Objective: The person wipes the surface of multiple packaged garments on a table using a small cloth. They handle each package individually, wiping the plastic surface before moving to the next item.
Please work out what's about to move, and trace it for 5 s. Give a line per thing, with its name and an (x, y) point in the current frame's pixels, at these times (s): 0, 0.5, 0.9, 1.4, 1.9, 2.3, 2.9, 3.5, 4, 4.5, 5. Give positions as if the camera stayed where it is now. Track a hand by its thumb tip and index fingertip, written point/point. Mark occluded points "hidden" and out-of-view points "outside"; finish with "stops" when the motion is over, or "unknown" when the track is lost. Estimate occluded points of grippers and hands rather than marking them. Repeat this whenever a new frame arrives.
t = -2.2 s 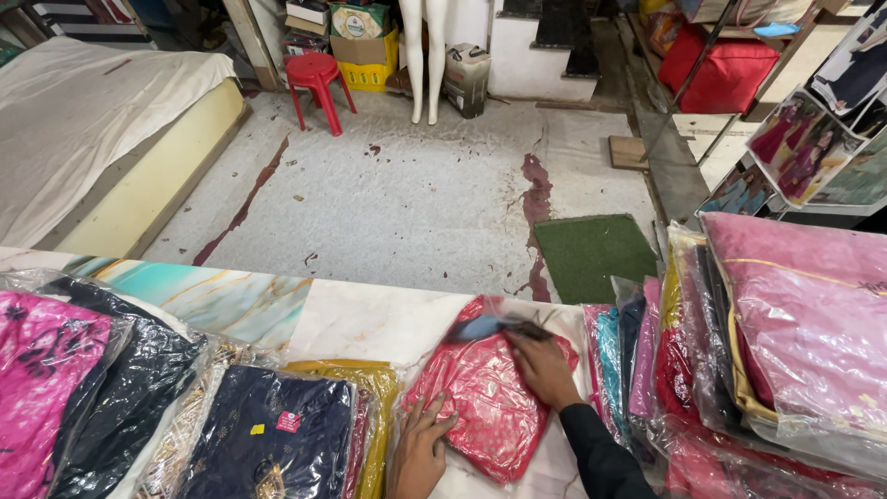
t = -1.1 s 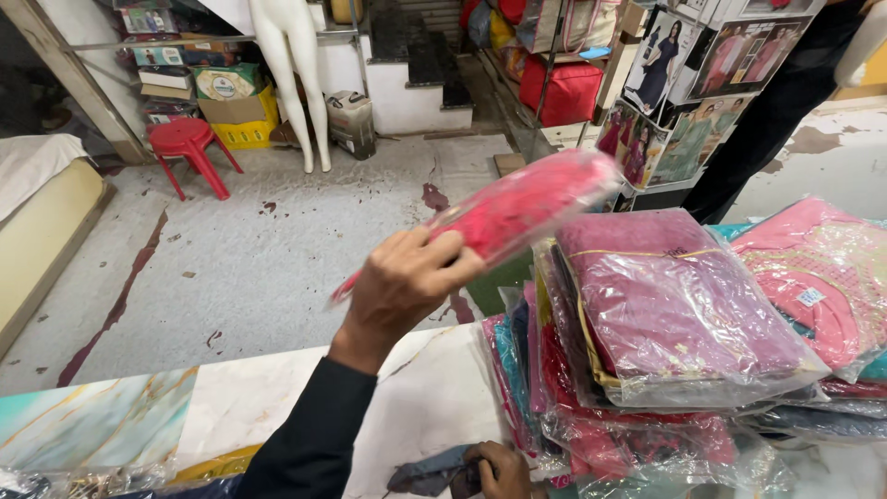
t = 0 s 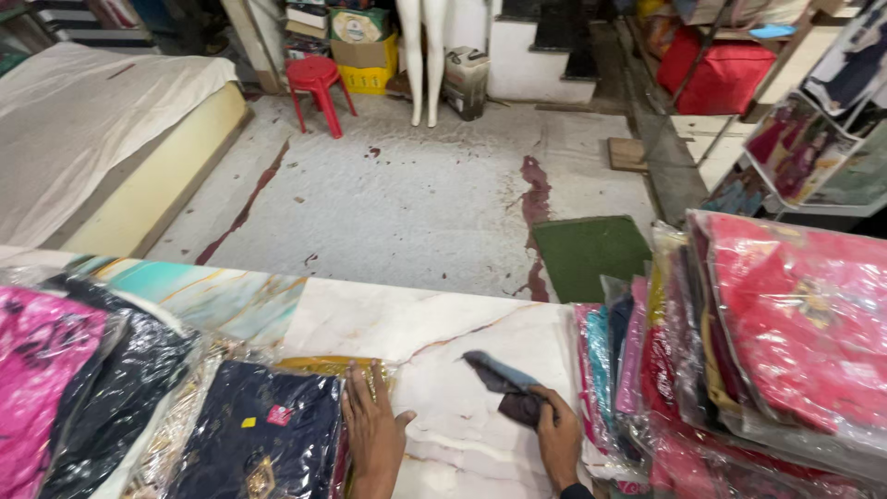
small blue-grey wiping cloth: (507, 387) (508, 382) (503, 389) (515, 388) (525, 390) (544, 360) (419, 374) (480, 350) (498, 377) (595, 344) (431, 369)
navy embroidered packaged garment: (261, 434) (261, 434) (261, 434) (258, 437) (309, 428) (460, 400) (476, 400) (483, 401) (477, 406) (469, 381) (477, 378)
left hand: (421, 411)/(383, 357) (348, 399)/(313, 380) (445, 369)/(440, 355) (370, 408)/(339, 382) (411, 386)/(405, 387) (543, 458)/(552, 442) (437, 413)/(423, 403) (440, 417)/(423, 406) (450, 394)/(451, 390) (420, 438)/(441, 397) (474, 472)/(477, 444)
right hand: (547, 406)/(534, 392) (545, 402)/(531, 389) (539, 408)/(524, 395) (550, 413)/(538, 399) (552, 411)/(541, 393) (558, 394)/(565, 362) (463, 396)/(450, 369) (510, 391)/(491, 363) (529, 420)/(514, 396) (588, 384)/(592, 353) (478, 408)/(447, 394)

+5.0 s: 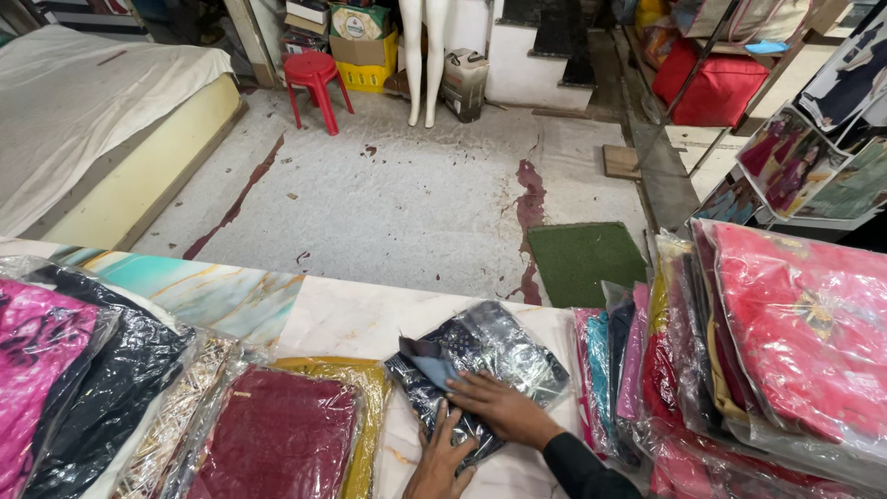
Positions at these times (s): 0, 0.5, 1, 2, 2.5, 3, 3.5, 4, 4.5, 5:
small blue-grey wiping cloth: (432, 367) (477, 312) (511, 314) hidden hidden hidden hidden (499, 355) (511, 369) (554, 356)
navy embroidered packaged garment: (478, 377) (472, 383) (472, 382) (512, 330) outside (882, 337) (825, 312) stops
maroon packaged garment with floral back: (280, 437) (280, 437) (280, 437) (280, 437) (280, 437) (280, 437) (280, 437) (254, 466) (329, 429) (475, 372)
left hand: (474, 471)/(477, 443) (467, 474)/(470, 451) (465, 465)/(468, 449) (441, 339)/(424, 339) (714, 313)/(715, 296) (833, 411)/(807, 450) (524, 384)/(506, 369) (340, 418)/(316, 387) (401, 368)/(391, 353) (510, 425)/(519, 411)
right hand: (478, 407)/(448, 392) (495, 347)/(478, 325) (518, 352)/(501, 326) (539, 374)/(540, 360) outside outside unknown

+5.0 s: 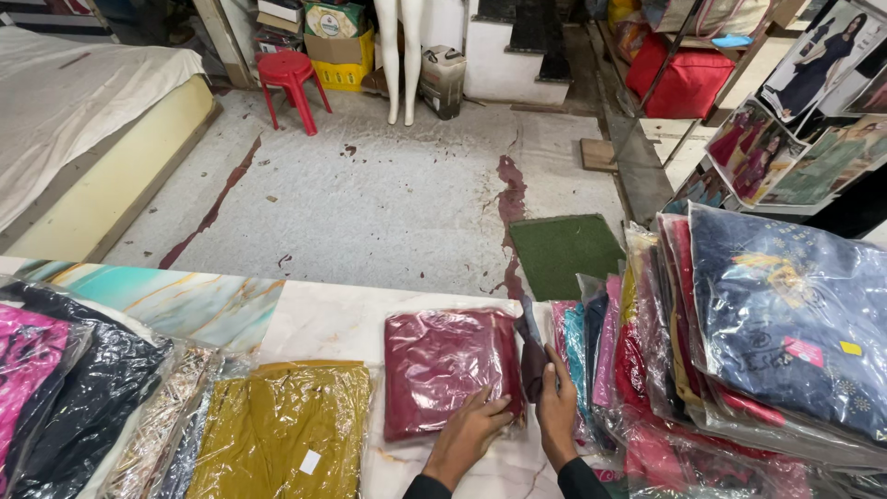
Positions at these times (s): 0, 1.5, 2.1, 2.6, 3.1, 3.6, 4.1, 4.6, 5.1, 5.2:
small blue-grey wiping cloth: (534, 353) (493, 298) (552, 331) (465, 324) (505, 308) (499, 304) (500, 318) (520, 348) (540, 315) (546, 317)
maroon packaged garment with floral back: (450, 371) (469, 384) (479, 293) (462, 376) (465, 360) (462, 380) (462, 383) (464, 378) (463, 348) (465, 354)
left hand: (492, 423)/(502, 409) (449, 411)/(441, 406) (459, 366)/(457, 337) (443, 449)/(456, 414) (474, 458)/(481, 433) (438, 467)/(449, 452) (421, 463)/(428, 456) (395, 394)/(407, 385) (456, 449)/(482, 418) (481, 485)/(496, 455)
right hand: (548, 363)/(544, 347) (510, 342)/(502, 318) (572, 351)/(571, 327) (492, 388)/(477, 359) (512, 354)/(508, 325) (497, 344)/(501, 324) (499, 355)/(496, 332) (523, 380)/(521, 355) (553, 338)/(545, 325) (560, 333)/(551, 320)

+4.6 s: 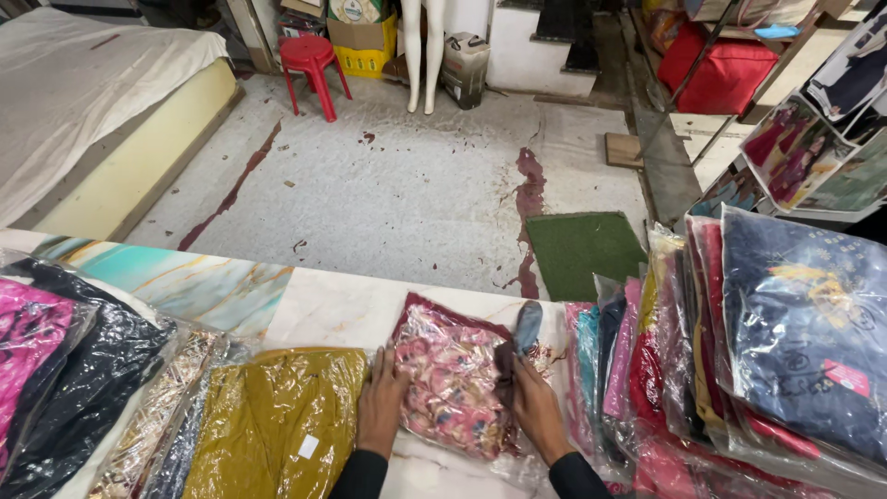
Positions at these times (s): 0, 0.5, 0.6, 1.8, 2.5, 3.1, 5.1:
small blue-grey wiping cloth: (518, 344) (540, 312) (545, 314) (414, 335) (553, 264) (503, 292) hidden
maroon packaged garment with floral back: (455, 377) (451, 344) (455, 349) (442, 358) (440, 298) (452, 360) (522, 282)
left hand: (387, 385)/(400, 377) (447, 445)/(475, 415) (471, 482)/(488, 452) (403, 393)/(386, 393) (468, 352)/(465, 350) (439, 435)/(437, 436) (498, 358)/(494, 351)
right hand: (519, 377)/(518, 352) (552, 336)/(545, 322) (559, 332)/(551, 317) (451, 349)/(439, 324) (567, 286)/(569, 264) (477, 325)/(478, 298) (527, 416)/(521, 389)

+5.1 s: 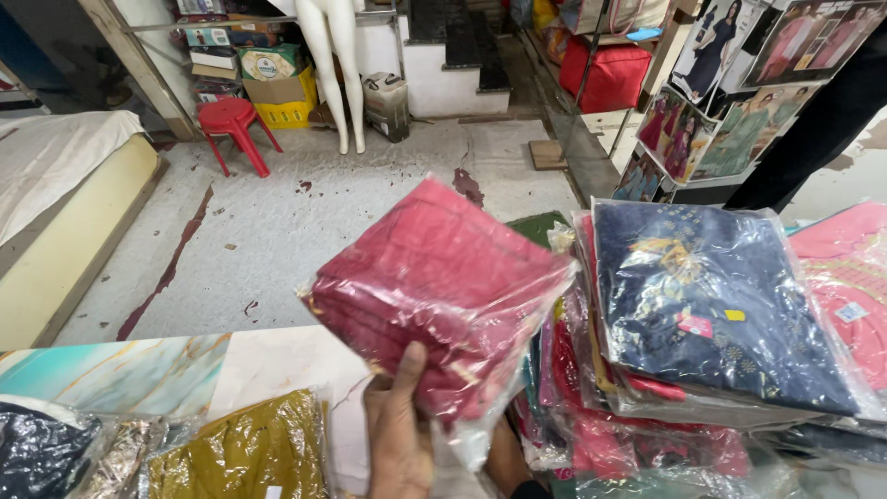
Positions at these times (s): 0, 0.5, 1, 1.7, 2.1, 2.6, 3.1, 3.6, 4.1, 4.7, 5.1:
small blue-grey wiping cloth: hidden (480, 385) (463, 388) (447, 373) (418, 339) (380, 399) (362, 397) (374, 395) (392, 406) (502, 324) (418, 365)
maroon packaged garment with floral back: (441, 298) (745, 294) (622, 233) stops
olive-yellow packaged garment: (243, 455) (243, 455) (243, 455) outside (357, 416) (404, 405) (406, 403) (404, 398) (415, 398) (402, 340) (407, 400)
left hand: (419, 372)/(420, 366) (471, 439)/(455, 410) (654, 404)/(662, 381) (323, 479)/(286, 452) (379, 445)/(378, 411) (340, 430)/(336, 430) (344, 437)/(349, 438) (341, 439)/(347, 434) (350, 438)/(350, 440) (433, 410)/(445, 382) (390, 457)/(382, 422)
right hand: (475, 423)/(466, 399) (818, 362)/(787, 327) (560, 413)/(549, 384) (452, 415)/(440, 393) (426, 385)/(417, 357) (352, 424)/(341, 401) (355, 411)/(347, 390) (358, 427)/(349, 396) (382, 426)/(368, 401) (514, 337)/(514, 313) (416, 407)/(408, 375)

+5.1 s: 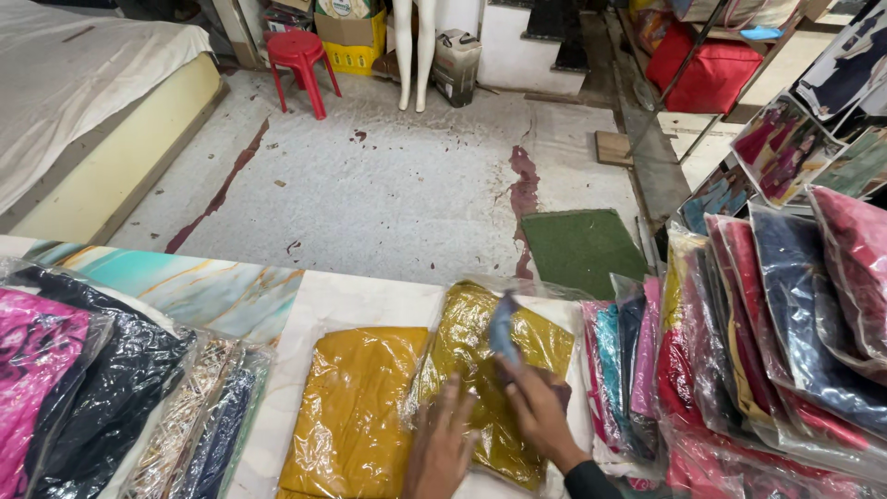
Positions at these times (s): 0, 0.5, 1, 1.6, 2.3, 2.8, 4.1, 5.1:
small blue-grey wiping cloth: (513, 349) (490, 323) (594, 285) (589, 285) (535, 340) (776, 266) (558, 375) (421, 418)
olive-yellow packaged garment: (492, 381) (494, 376) (499, 367) (502, 366) (501, 380) (665, 189) outside hidden
mustard-orange packaged garment: (353, 413) (353, 413) (353, 413) (353, 413) (353, 413) (353, 413) (389, 403) (489, 410)
left hand: (470, 435)/(467, 399) (434, 411)/(432, 400) (436, 341)/(427, 323) (468, 293)/(474, 281) (503, 296)/(501, 292) (751, 233)/(778, 215) (375, 367)/(334, 340) (411, 419)/(391, 403)
right hand: (508, 392)/(500, 357) (472, 353)/(475, 321) (580, 321)/(584, 296) (577, 315)/(606, 286) (573, 354)/(570, 328) (822, 216)/(785, 209) (567, 350)/(575, 347) (449, 428)/(436, 393)

